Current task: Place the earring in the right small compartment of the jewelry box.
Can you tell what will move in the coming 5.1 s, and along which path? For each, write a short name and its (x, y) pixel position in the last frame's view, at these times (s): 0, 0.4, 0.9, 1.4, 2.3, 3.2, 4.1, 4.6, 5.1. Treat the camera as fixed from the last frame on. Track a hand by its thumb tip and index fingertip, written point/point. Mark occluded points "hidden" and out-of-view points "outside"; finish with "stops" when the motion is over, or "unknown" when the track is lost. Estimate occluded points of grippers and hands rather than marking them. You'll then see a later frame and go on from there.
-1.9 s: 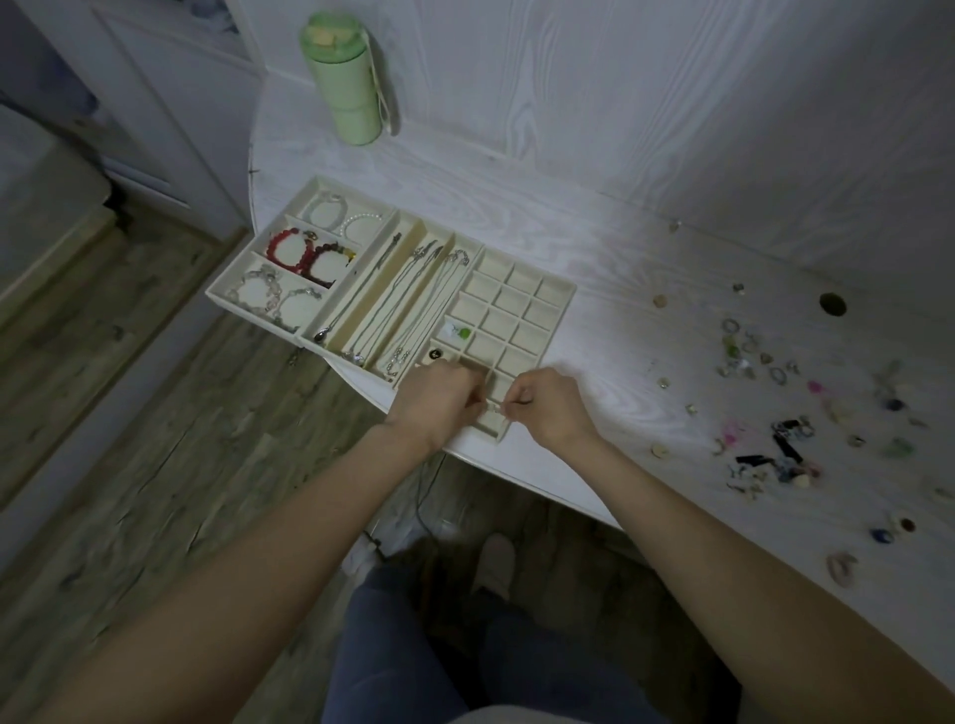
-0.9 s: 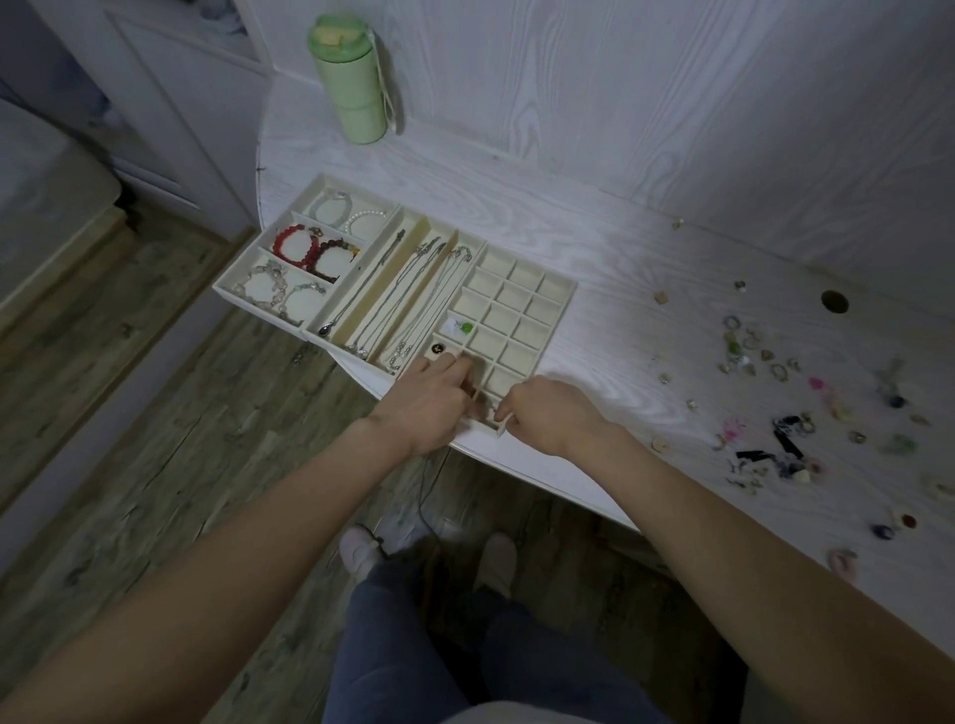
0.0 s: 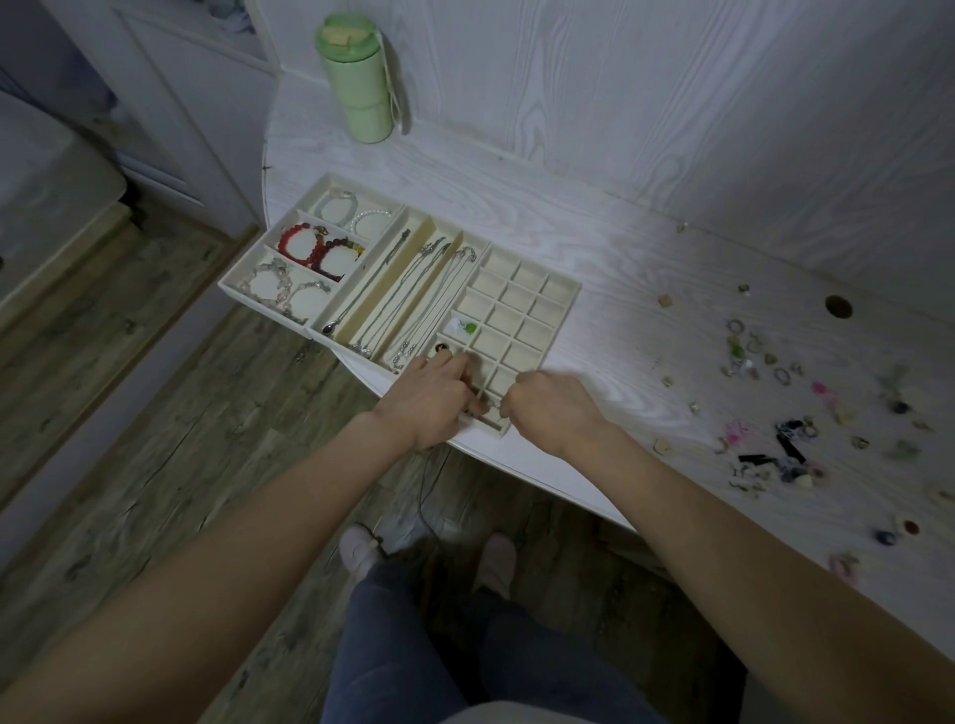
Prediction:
small pale metallic earring: hidden hidden (501, 382) (498, 386) (496, 413) stops
left hand: (462, 407)/(495, 398) (466, 406)/(497, 400) (480, 378)/(495, 375) (489, 384)/(496, 377) (486, 404)/(498, 403) (455, 412)/(495, 407) (465, 419)/(497, 406) (479, 419)/(487, 414) (496, 405)/(496, 396)
right hand: (520, 402)/(501, 397) (520, 379)/(509, 389) (507, 398)/(499, 351) (507, 395)/(498, 382) (505, 400)/(499, 401) (527, 406)/(496, 400) (524, 405)/(494, 393) (527, 404)/(498, 392) (526, 403)/(506, 392)

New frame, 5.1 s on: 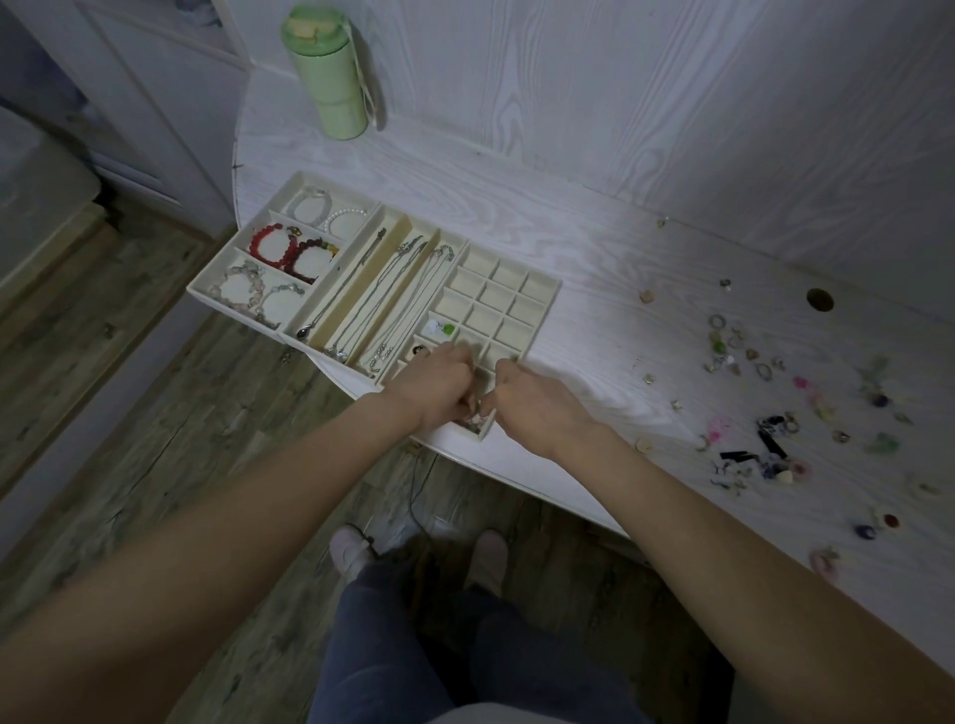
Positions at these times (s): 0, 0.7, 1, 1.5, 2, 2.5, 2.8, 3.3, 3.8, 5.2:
small gold and pearl earring: (649, 378) (649, 378) (649, 378) (649, 378) (649, 378) (652, 370) (654, 365) (587, 326) (493, 311) (467, 333)
left hand: (474, 408)/(475, 399) (449, 424)/(479, 411) (457, 401)/(481, 385) (593, 341)/(605, 332) (647, 386)/(656, 358) (647, 364)/(644, 366) (645, 361)/(659, 359) (595, 333)/(591, 325) (491, 312)/(491, 279) (406, 359)/(435, 313)
right hand: (504, 405)/(484, 395) (502, 403)/(482, 397) (506, 394)/(483, 384) (689, 389)/(679, 364) (675, 410)/(675, 397) (679, 406)/(676, 399) (677, 375)/(668, 359) (590, 332)/(589, 328) (490, 327)/(499, 297) (467, 342)/(459, 340)

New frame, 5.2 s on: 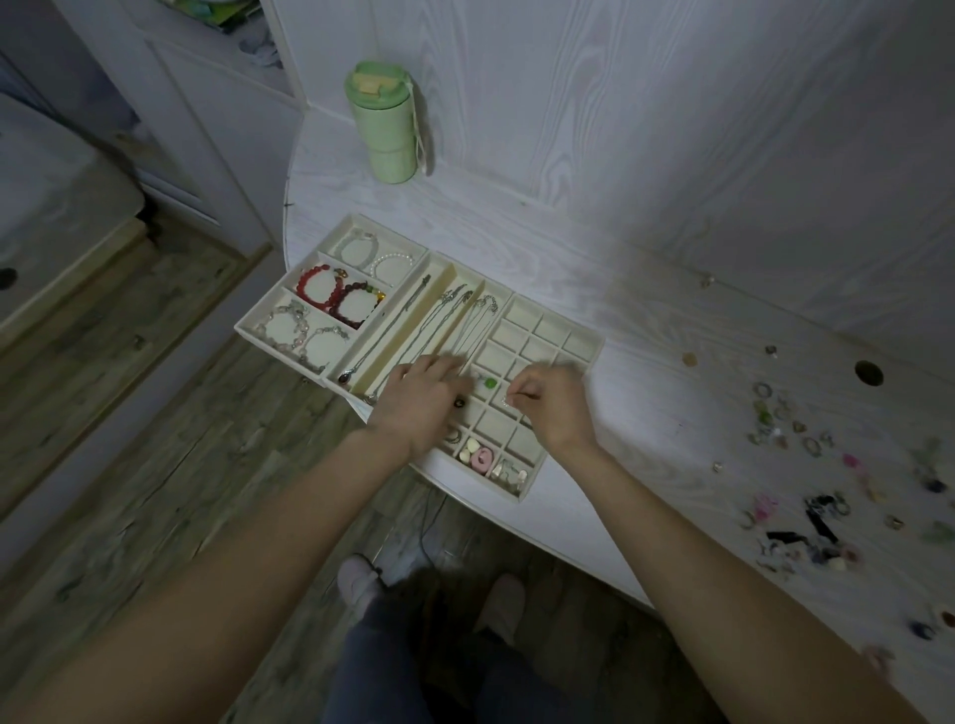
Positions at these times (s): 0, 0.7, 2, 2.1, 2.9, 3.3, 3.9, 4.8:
left hand: (449, 414)/(480, 369) (448, 400)/(477, 368) (451, 394)/(477, 368) (451, 394)/(477, 368) (474, 408)/(494, 385) (491, 403)/(490, 389) (473, 400)/(508, 389) (521, 381)/(528, 349)
right hand: (510, 400)/(504, 398) (513, 394)/(504, 391) (513, 385)/(515, 375) (512, 385)/(514, 375) (521, 401)/(511, 398) (523, 408)/(514, 397) (507, 378)/(512, 370) (584, 374)/(582, 382)

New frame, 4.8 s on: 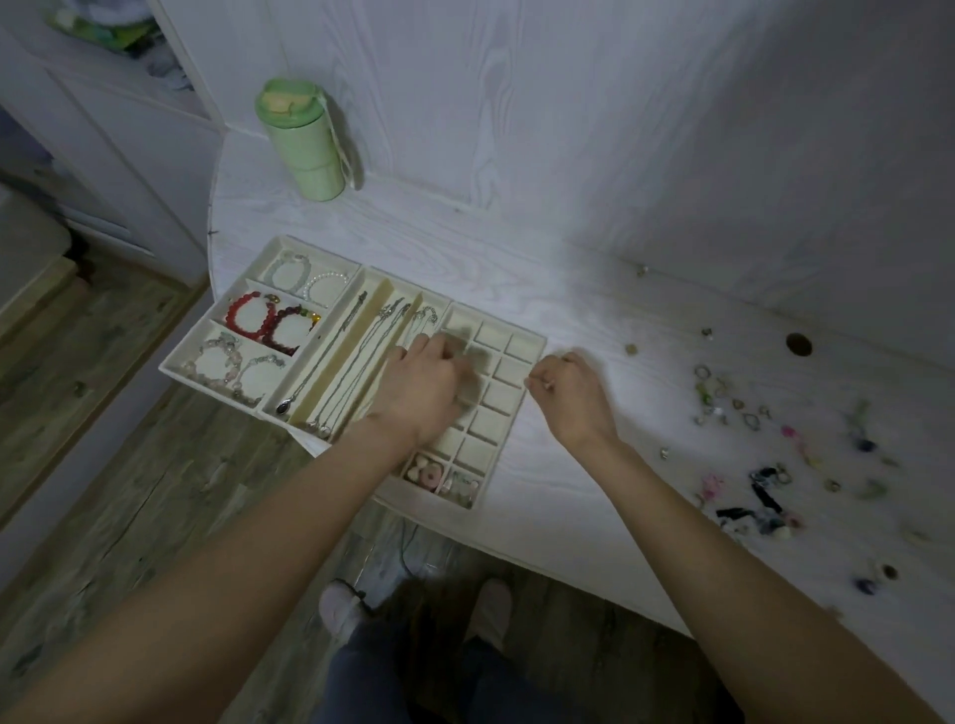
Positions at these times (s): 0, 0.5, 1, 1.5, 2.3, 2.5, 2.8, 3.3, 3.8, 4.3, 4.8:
round black and gold earring: (631, 349) (631, 349) (635, 351) (600, 371) (426, 391) (420, 402) (409, 420) (405, 426) (406, 424) (399, 431) (396, 430)
left hand: (463, 391)/(470, 357) (615, 353)/(619, 340) (629, 351)/(636, 342) (584, 364)/(596, 350) (369, 408)/(394, 372) (367, 422)/(398, 385) (365, 425)/(398, 393) (366, 425)/(395, 396) (364, 425)/(395, 395) (341, 430)/(395, 394) (337, 432)/(389, 391)
right hand: (529, 376)/(528, 384) (650, 364)/(658, 337) (641, 347)/(641, 348) (600, 365)/(604, 362) (429, 393)/(425, 392) (424, 405)/(422, 399) (407, 417)/(403, 419) (412, 420)/(402, 422) (411, 419)/(400, 422) (407, 417)/(392, 416) (404, 422)/(390, 425)

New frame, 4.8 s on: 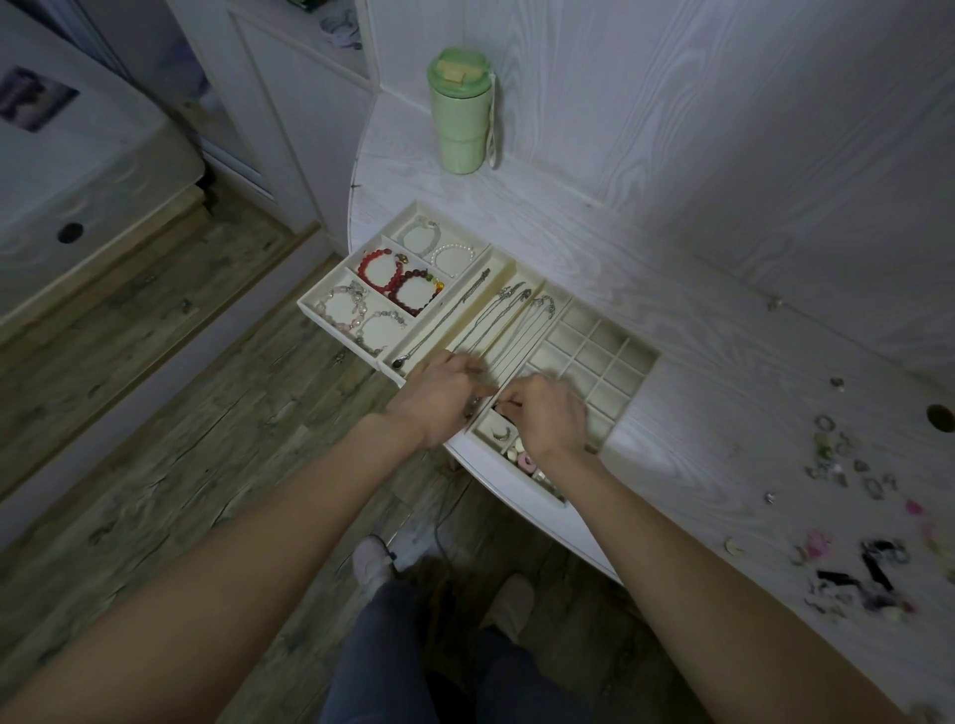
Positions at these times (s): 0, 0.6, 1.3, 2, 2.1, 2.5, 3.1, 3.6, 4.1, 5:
silver hoop earring: (824, 422) (824, 422) (824, 422) (824, 422) (824, 422) (824, 422) (823, 426) (822, 429) (820, 413) (611, 326)
left hand: (451, 399)/(505, 370) (456, 399)/(501, 373) (464, 399)/(508, 379) (508, 408)/(528, 375) (538, 403)/(551, 373) (732, 425)/(741, 416) (837, 423)/(836, 419) (831, 443)/(827, 425) (822, 419)/(820, 414) (574, 302)/(591, 303)
right hand: (512, 404)/(497, 404) (521, 399)/(508, 385) (519, 403)/(510, 390) (552, 385)/(548, 372) (587, 391)/(582, 378) (790, 479)/(779, 459) (868, 455)/(858, 436) (858, 452)/(855, 447) (851, 447)/(846, 426) (615, 322)/(620, 318)

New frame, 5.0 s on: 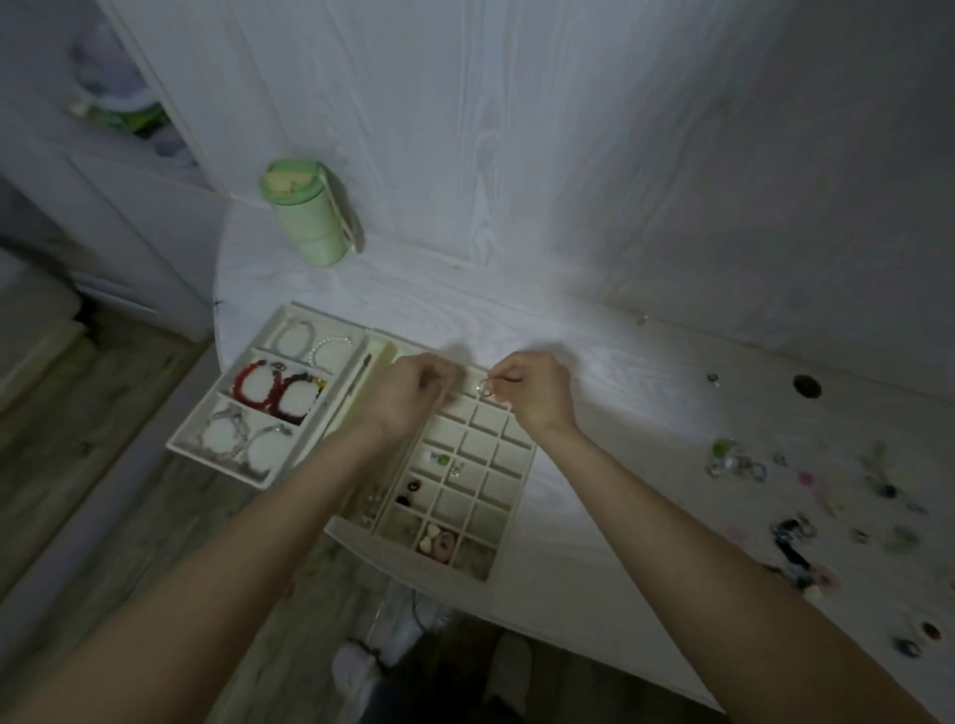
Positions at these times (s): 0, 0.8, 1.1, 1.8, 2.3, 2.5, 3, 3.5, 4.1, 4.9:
silver hoop earring: (485, 388) (459, 385) (457, 386) (458, 385) (456, 384) (455, 383) (455, 383) (455, 383) (455, 383) hidden
small silver stud earring: (713, 379) (713, 379) (713, 379) (713, 379) (713, 379) (713, 379) (710, 377) (707, 375) (675, 378) (582, 368)
small gold stud earring: (640, 318) (640, 318) (640, 318) (640, 318) (640, 318) (640, 318) (640, 318) hidden hidden (533, 363)
left hand: (438, 379)/(456, 375) (425, 391)/(449, 374) (431, 387)/(452, 378) (428, 388)/(445, 375) (472, 379)/(481, 374) (546, 375)/(554, 362) (692, 389)/(714, 363) (662, 333)/(675, 304) (625, 347)/(635, 343) (531, 362)/(547, 367)
right hand: (485, 385)/(487, 382) (470, 371)/(477, 353) (459, 375)/(472, 351) (461, 370)/(468, 342) (522, 355)/(527, 344) (605, 371)/(605, 362) (713, 392)/(723, 377) (711, 375)/(704, 372) (672, 375)/(672, 372) (585, 373)/(580, 369)

